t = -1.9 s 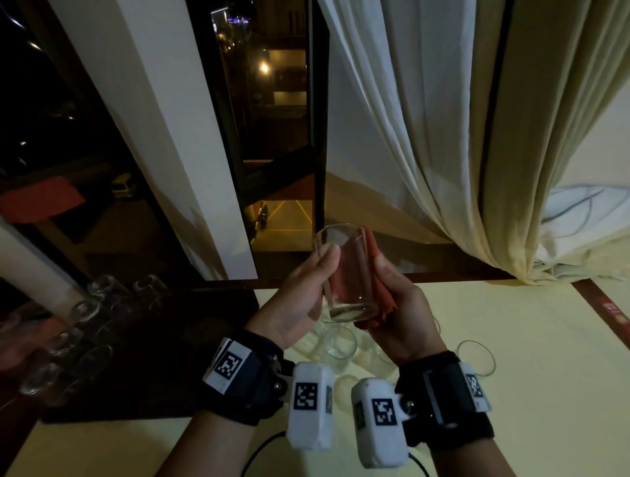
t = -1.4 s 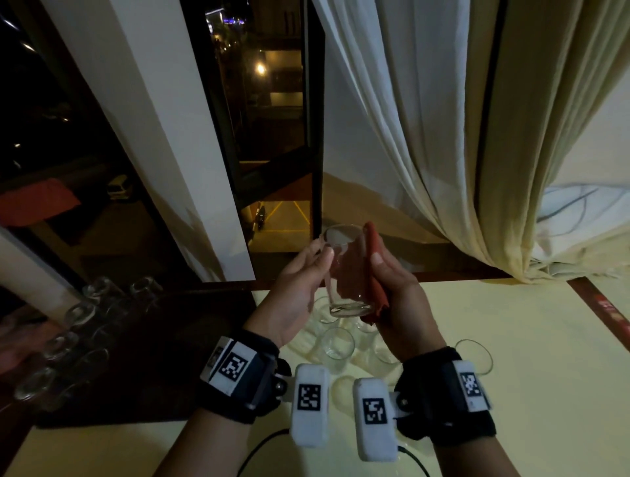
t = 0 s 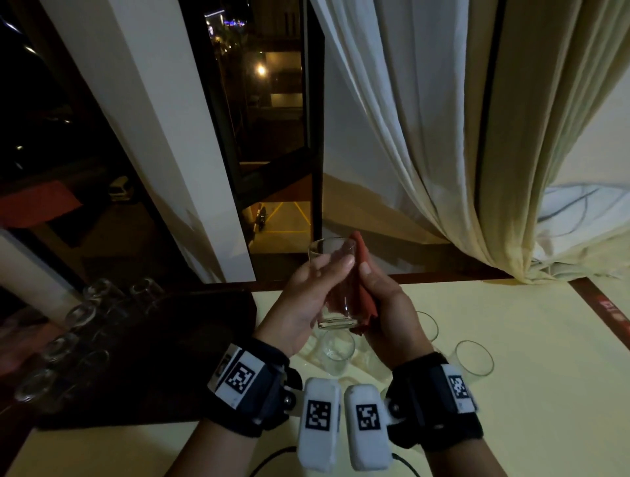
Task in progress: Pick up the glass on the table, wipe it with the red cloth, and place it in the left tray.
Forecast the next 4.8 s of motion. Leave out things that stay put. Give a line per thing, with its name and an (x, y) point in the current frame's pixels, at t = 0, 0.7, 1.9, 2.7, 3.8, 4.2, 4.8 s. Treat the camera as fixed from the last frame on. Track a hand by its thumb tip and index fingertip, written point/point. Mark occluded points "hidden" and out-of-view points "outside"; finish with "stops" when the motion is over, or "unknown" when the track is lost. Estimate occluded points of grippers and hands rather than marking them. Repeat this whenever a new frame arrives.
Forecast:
clear drinking glass: (335, 282) (344, 272) (344, 271) (353, 289) (353, 282) (332, 270) (338, 274)
red cloth: (363, 282) (385, 281) (379, 276) (381, 273) (377, 274) (362, 284) (382, 279)
left hand: (350, 259)/(354, 257) (341, 289)/(326, 247) (357, 296)/(342, 249) (354, 311)/(348, 262) (371, 315)/(356, 273) (345, 270)/(357, 253) (331, 297)/(329, 247)
right hand: (357, 262)/(338, 249) (383, 258)/(375, 235) (405, 242)/(363, 235) (412, 241)/(368, 240) (358, 270)/(358, 247) (357, 263)/(340, 244) (369, 285)/(362, 245)

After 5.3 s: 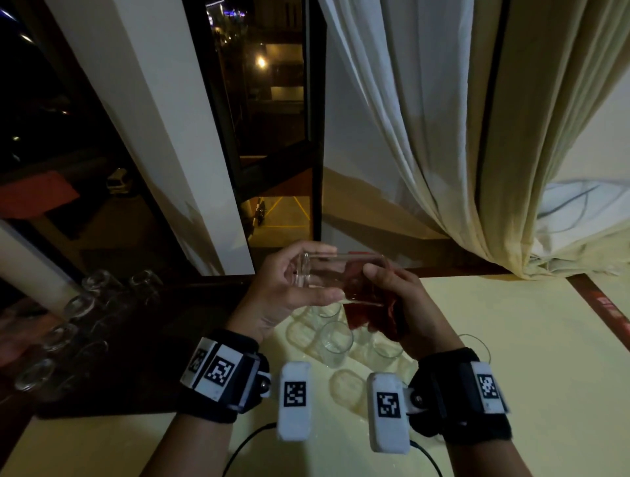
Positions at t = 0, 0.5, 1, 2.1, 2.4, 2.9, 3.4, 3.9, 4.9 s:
clear drinking glass: (341, 277) (327, 254) (320, 262) (334, 265) (326, 265) (322, 262) (328, 265) (331, 267) (292, 288)
red cloth: (372, 297) (384, 258) (355, 276) (347, 269) (341, 270) (336, 267) (337, 268) (339, 270) (298, 290)
left hand: (344, 299)/(335, 252) (329, 270)/(319, 236) (320, 269)/(311, 237) (339, 270)/(321, 232) (337, 283)/(326, 245) (328, 281)/(313, 249) (332, 286)/(319, 249) (342, 293)/(325, 248) (303, 320)/(285, 265)
right hand: (366, 266)/(351, 264) (390, 239)/(381, 232) (366, 290)/(340, 269) (350, 286)/(348, 259) (351, 292)/(339, 266) (339, 286)/(337, 265) (344, 284)/(337, 263) (343, 286)/(341, 264) (303, 306)/(301, 284)

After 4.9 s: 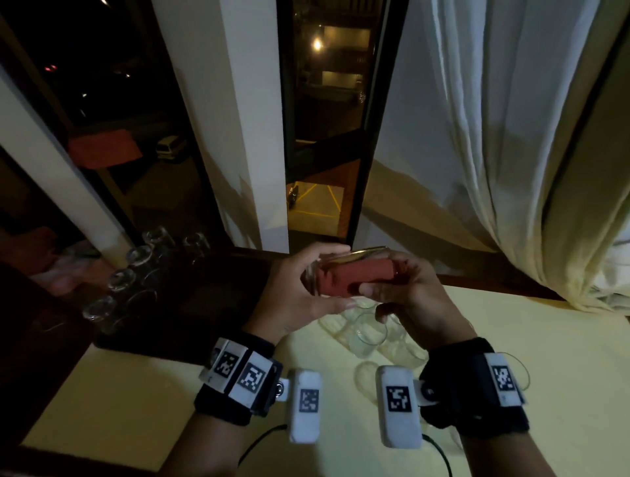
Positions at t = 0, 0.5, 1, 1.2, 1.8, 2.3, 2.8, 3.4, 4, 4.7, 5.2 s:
clear drinking glass: (351, 272) (308, 273) (261, 282) (241, 279) (227, 277) (181, 283) (187, 276) (188, 265) (186, 270) stops
red cloth: (358, 275) (316, 274) (270, 283) (260, 281) (232, 282) (264, 286) (266, 283) (276, 292) (374, 326) (510, 397) (521, 405)
clear drinking glass: (367, 333) (367, 333) (367, 333) (367, 333) (367, 333) (367, 333) (367, 333) (367, 333) (367, 333) (368, 333) (364, 349)
left hand: (358, 304)/(346, 249) (312, 303)/(298, 254) (264, 308)/(256, 266) (234, 279)/(246, 266) (231, 301)/(231, 256) (193, 300)/(189, 276) (194, 289)/(180, 267) (196, 278)/(177, 257) (268, 320)/(268, 304) (384, 351)/(346, 320) (380, 363)/(351, 340)
right hand: (361, 291)/(361, 270) (319, 295)/(314, 268) (271, 302)/(270, 278) (258, 306)/(251, 277) (232, 288)/(235, 272) (272, 286)/(278, 280) (276, 286)/(277, 279) (285, 295)/(286, 288) (391, 340)/(391, 331) (542, 421)/(536, 409) (554, 426)/(546, 420)

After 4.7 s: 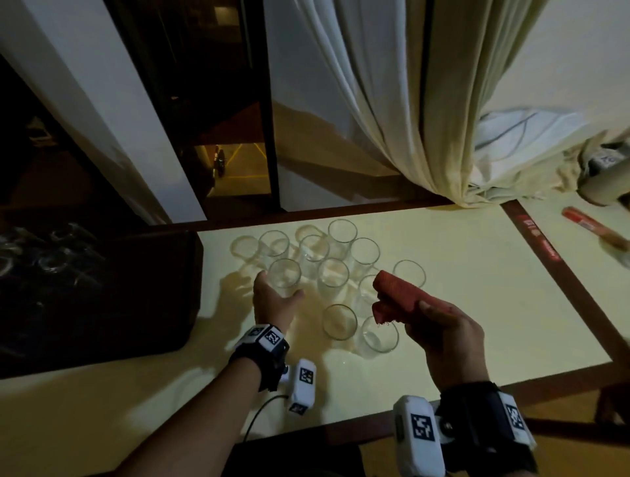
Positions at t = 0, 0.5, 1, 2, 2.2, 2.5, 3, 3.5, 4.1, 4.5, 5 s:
red cloth: (399, 296) (410, 300) (327, 274) (262, 267) (241, 259) (222, 218) (231, 169) (254, 160) (219, 135) (229, 121) (263, 62)
clear drinking glass: (283, 278) (285, 294) (264, 306) (208, 282) (202, 274) (187, 228) (195, 147) (223, 145) (182, 122) (188, 114) (220, 70)
left hand: (301, 289)/(261, 272) (299, 301)/(270, 289) (257, 286)/(247, 284) (208, 244)/(209, 229) (209, 231)/(205, 221) (204, 189)/(187, 185) (184, 98)/(220, 119) (220, 103)/(223, 107) (187, 61)/(161, 56) (182, 62)/(168, 44) (231, 1)/outside
right hand: (423, 307)/(418, 299) (434, 308)/(429, 305) (342, 280)/(347, 278) (273, 245)/(252, 231) (245, 225)/(228, 213) (210, 184)/(200, 181) (229, 128)/(206, 122) (251, 119)/(230, 102) (199, 72)/(190, 43) (204, 57)/(195, 22) outside

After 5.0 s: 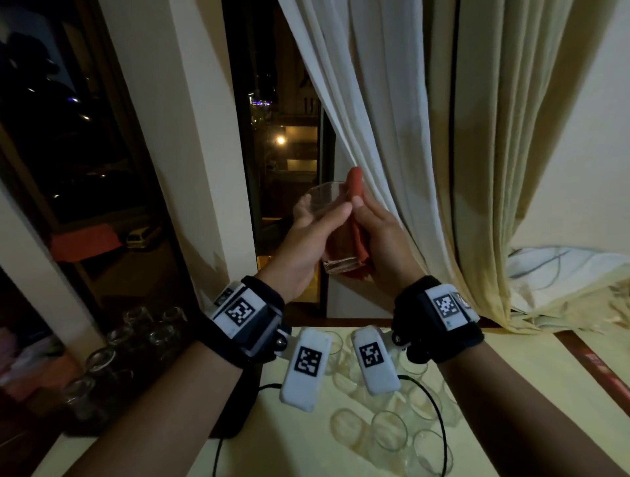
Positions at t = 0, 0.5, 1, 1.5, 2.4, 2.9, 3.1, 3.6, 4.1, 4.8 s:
red cloth: (356, 224) (355, 234) (345, 233) (352, 226) (364, 238) (359, 230) (358, 230) (355, 223) (348, 233) (364, 225)
left hand: (350, 206)/(321, 189) (352, 210)/(310, 191) (332, 202)/(315, 197) (327, 205)/(303, 192) (345, 205)/(341, 206) (346, 207)/(327, 196) (337, 204)/(341, 202) (330, 197)/(330, 195) (330, 204)/(324, 198) (333, 208)/(341, 201)
right hand: (355, 199)/(345, 178) (355, 211)/(337, 196) (343, 203)/(321, 199) (348, 205)/(325, 198) (368, 210)/(344, 200) (358, 203)/(343, 191) (363, 203)/(336, 196) (356, 196)/(332, 191) (347, 209)/(336, 191) (364, 200)/(343, 189)

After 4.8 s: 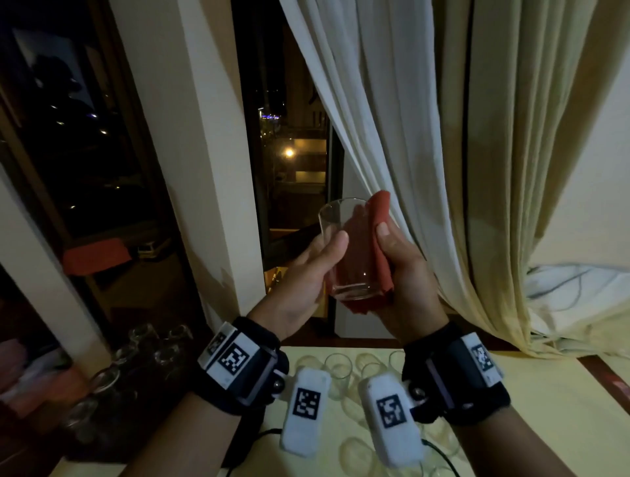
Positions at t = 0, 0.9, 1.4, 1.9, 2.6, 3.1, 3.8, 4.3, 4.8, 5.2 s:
red cloth: (376, 251) (370, 278) (363, 279) (359, 278) (372, 285) (371, 288) (368, 281) (375, 287) (382, 276) (376, 279)
clear drinking glass: (349, 249) (349, 290) (332, 281) (329, 280) (351, 294) (344, 290) (347, 281) (349, 284) (343, 279) (350, 295)
left hand: (344, 235)/(352, 225) (345, 299)/(336, 274) (339, 308)/(328, 261) (341, 304)/(328, 259) (359, 314)/(349, 271) (356, 307)/(343, 270) (351, 297)/(338, 256) (355, 297)/(341, 257) (353, 297)/(335, 259) (367, 328)/(356, 277)
right hand: (376, 226)/(353, 213) (361, 303)/(343, 269) (352, 277)/(347, 253) (374, 249)/(349, 244) (389, 264)/(364, 258) (386, 263)/(362, 254) (385, 250)/(355, 247) (387, 256)/(367, 249) (369, 259)/(367, 244) (355, 270)/(356, 255)

